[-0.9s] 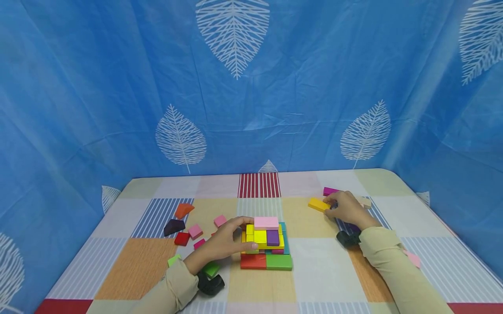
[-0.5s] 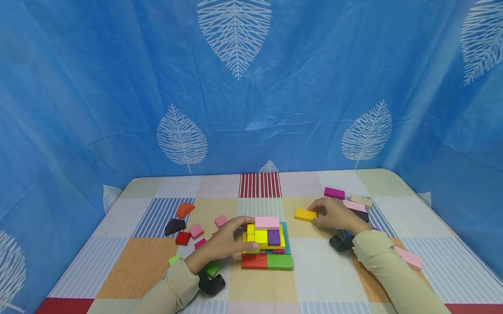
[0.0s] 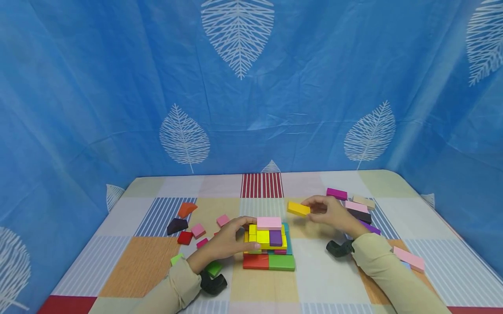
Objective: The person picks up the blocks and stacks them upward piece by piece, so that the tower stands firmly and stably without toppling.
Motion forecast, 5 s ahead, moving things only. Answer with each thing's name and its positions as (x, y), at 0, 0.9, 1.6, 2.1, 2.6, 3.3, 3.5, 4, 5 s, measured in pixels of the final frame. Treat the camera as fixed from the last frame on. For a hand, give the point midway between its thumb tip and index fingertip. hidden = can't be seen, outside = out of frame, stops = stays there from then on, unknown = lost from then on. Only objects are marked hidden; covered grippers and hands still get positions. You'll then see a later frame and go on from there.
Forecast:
orange-yellow rectangular block: (299, 208) (280, 229) (271, 236) stops
light blue rectangular block: (406, 265) (406, 265) (406, 265) (406, 265) (406, 265) (406, 265) (406, 265) (390, 266) (304, 223)
right hand: (306, 212) (288, 231) (280, 241) (280, 230) (286, 226) (365, 244) (388, 255) (394, 269) (310, 225)

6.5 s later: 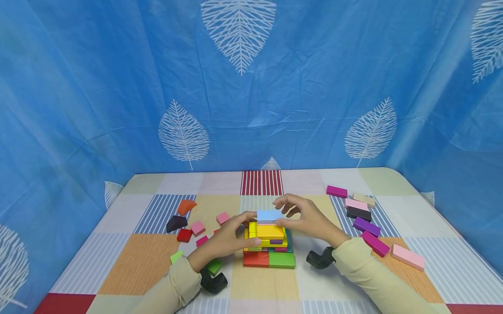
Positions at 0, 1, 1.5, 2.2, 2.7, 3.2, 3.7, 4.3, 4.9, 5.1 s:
light pink rectangular block: (409, 256) (409, 256) (409, 256) (400, 243) (397, 233) (375, 213) (335, 216) (295, 225) (273, 232) (270, 231)
right hand: (277, 215) (368, 213) (393, 233) (394, 239) (405, 234) (384, 217) (345, 219) (303, 227) (281, 236) (279, 235)

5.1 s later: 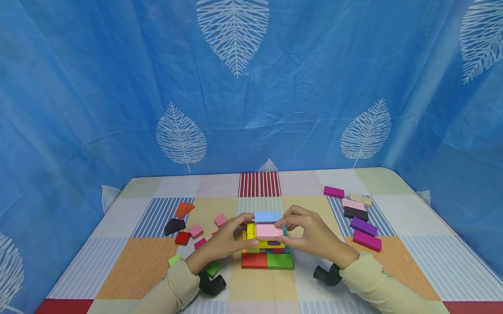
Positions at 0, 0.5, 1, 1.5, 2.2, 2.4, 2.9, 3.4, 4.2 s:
right hand: (278, 236) (277, 233) (279, 222) (278, 223) (282, 224) (293, 223) (338, 223) (374, 235) (373, 245)

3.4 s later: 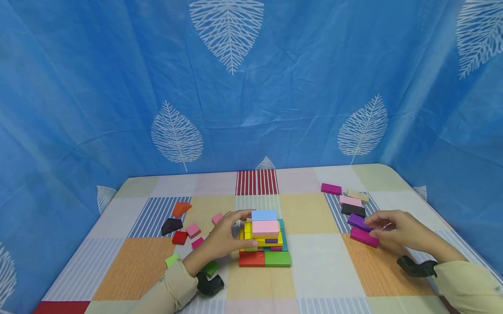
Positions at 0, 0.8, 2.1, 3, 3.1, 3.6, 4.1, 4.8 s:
magenta rectangular block: (365, 237) (357, 237) (283, 210) (264, 212) stops
right hand: (371, 232) (370, 241) (295, 213) (275, 215) (274, 214) (296, 210) (346, 212) (370, 230)

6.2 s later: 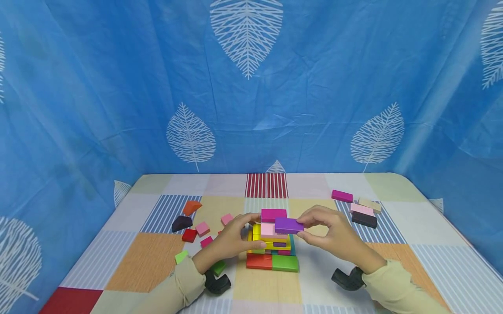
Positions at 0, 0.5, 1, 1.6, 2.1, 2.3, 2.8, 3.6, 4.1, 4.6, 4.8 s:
purple rectangular block: (290, 226) (276, 227) stops
black rectangular block: (365, 220) (365, 220) (365, 220) (364, 219) (364, 219) (365, 220) (361, 220) (319, 213) (293, 209) (278, 210) (276, 210)
right hand: (300, 231) (287, 233) (290, 229) (346, 208) (372, 221) (373, 225) (373, 225) (331, 216) (304, 213) (289, 213) (286, 213)

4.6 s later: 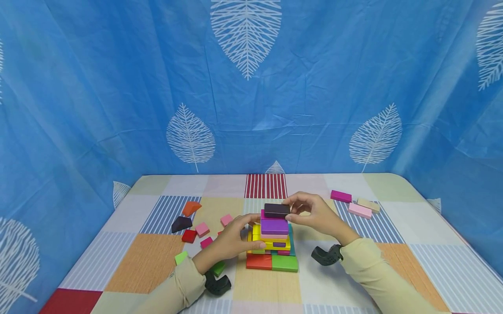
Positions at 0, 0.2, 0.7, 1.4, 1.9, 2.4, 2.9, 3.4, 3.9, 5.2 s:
light pink rectangular block: (360, 210) (360, 210) (360, 210) (360, 210) (360, 210) (361, 211) (362, 211) (361, 212) (349, 207) (303, 213)
right hand: (288, 213) (285, 213) (291, 208) (329, 202) (358, 200) (368, 209) (368, 215) (368, 216) (358, 208) (313, 217)

